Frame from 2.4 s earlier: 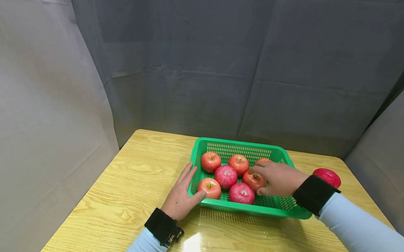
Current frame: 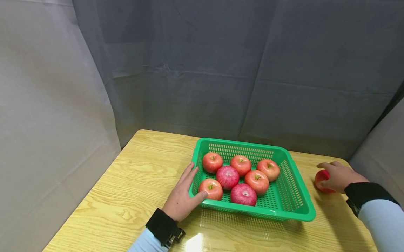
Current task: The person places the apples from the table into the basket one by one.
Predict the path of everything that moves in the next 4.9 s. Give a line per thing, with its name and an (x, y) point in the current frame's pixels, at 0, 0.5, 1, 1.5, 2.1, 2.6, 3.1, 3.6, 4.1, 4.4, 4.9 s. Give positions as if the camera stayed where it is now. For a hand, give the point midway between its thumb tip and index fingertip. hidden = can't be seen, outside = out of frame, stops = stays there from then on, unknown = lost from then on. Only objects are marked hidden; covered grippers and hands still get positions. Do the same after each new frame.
dark red apple: (327, 181) (327, 183) (328, 188) (327, 189) (319, 173) (311, 167) (291, 182) (282, 193) (277, 198) (276, 200) hidden
right hand: (321, 176) (325, 179) (325, 183) (324, 183) (317, 170) (307, 165) (288, 181) (279, 192) (274, 196) (273, 197) unknown

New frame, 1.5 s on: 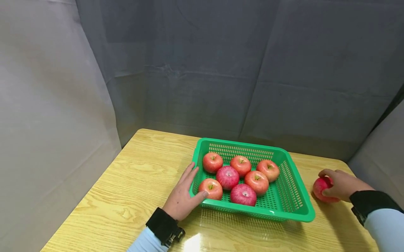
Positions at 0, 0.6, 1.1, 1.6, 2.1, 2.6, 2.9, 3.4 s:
dark red apple: (326, 190) (319, 174) (311, 168) (291, 182) (282, 194) (277, 198) (275, 200) hidden
right hand: (323, 184) (317, 171) (307, 166) (288, 181) (279, 192) (274, 197) (273, 198) unknown

